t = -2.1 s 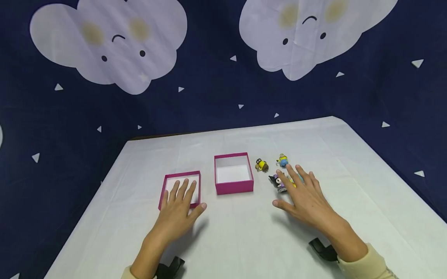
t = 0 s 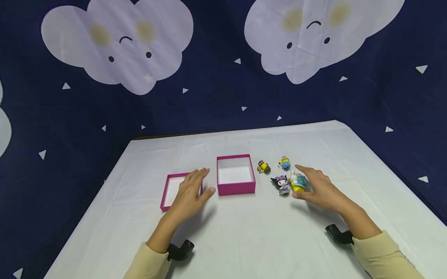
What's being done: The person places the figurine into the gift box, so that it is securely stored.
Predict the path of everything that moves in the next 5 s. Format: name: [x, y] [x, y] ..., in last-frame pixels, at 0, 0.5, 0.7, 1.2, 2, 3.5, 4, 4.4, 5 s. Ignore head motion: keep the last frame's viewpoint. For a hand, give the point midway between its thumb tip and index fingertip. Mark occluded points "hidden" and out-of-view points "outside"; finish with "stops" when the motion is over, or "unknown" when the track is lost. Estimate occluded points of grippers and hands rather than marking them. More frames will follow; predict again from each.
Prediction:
yellow Pikachu figurine with white hat: [298, 183] [298, 183] [297, 183] [298, 183] [298, 182] [279, 169] [260, 167] [247, 165] [235, 164]
right hand: [295, 180] [295, 181] [293, 181] [293, 182] [292, 181] [279, 169] [260, 168] [247, 164] [236, 166]

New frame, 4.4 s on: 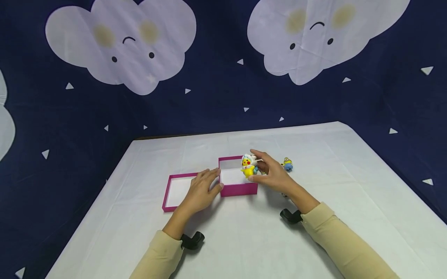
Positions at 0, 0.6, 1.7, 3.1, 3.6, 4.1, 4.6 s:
yellow Pikachu figurine with white hat: [249, 166] [238, 165] [231, 167] [229, 173] [228, 177] stops
right hand: [250, 165] [239, 167] [232, 169] [230, 173] [231, 177] stops

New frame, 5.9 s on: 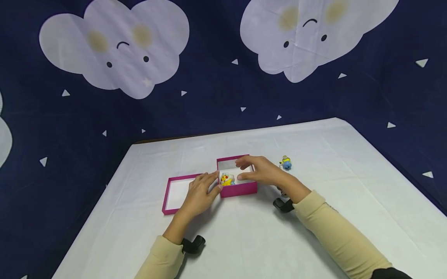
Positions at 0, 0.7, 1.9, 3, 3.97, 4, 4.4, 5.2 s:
black and purple Kuromi figurine: [283, 180] [283, 180] [280, 184] [282, 185] [277, 178] [276, 177] [267, 173] [245, 168]
right hand: [237, 172] [257, 170] [280, 183] [283, 184] [278, 177] [277, 177] [269, 172] [247, 169]

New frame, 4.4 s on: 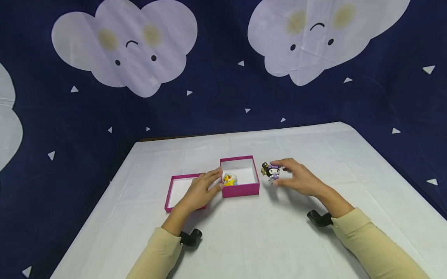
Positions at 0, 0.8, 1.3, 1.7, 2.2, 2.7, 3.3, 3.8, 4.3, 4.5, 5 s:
black and purple Kuromi figurine: [273, 173] [251, 168] [248, 170] [246, 172] [246, 174] [246, 175] [246, 177] stops
right hand: [273, 174] [251, 169] [248, 170] [245, 172] [245, 174] [245, 176] [246, 177] [247, 179] [246, 179] [246, 178] [248, 171]

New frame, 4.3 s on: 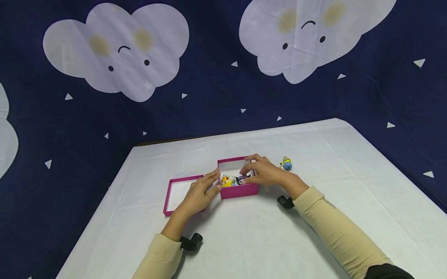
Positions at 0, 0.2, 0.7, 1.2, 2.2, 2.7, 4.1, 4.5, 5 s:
minion figurine in blue overalls: [286, 164] [286, 164] [286, 164] [286, 164] [286, 164] [285, 163] [286, 164] [283, 162] [274, 159]
right hand: [243, 180] [243, 179] [244, 172] [264, 158] [282, 157] [284, 160] [286, 164] [283, 161] [275, 160]

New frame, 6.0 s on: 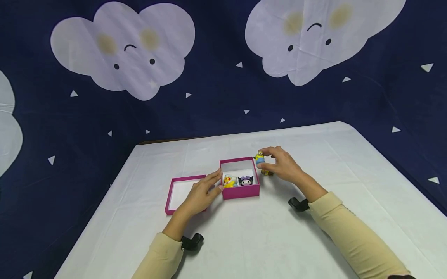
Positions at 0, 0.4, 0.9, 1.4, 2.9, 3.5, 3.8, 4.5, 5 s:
minion figurine in blue overalls: [260, 159] [253, 161] [249, 164] [246, 165] [246, 168] stops
right hand: [259, 159] [252, 161] [247, 164] [245, 166] [243, 169] stops

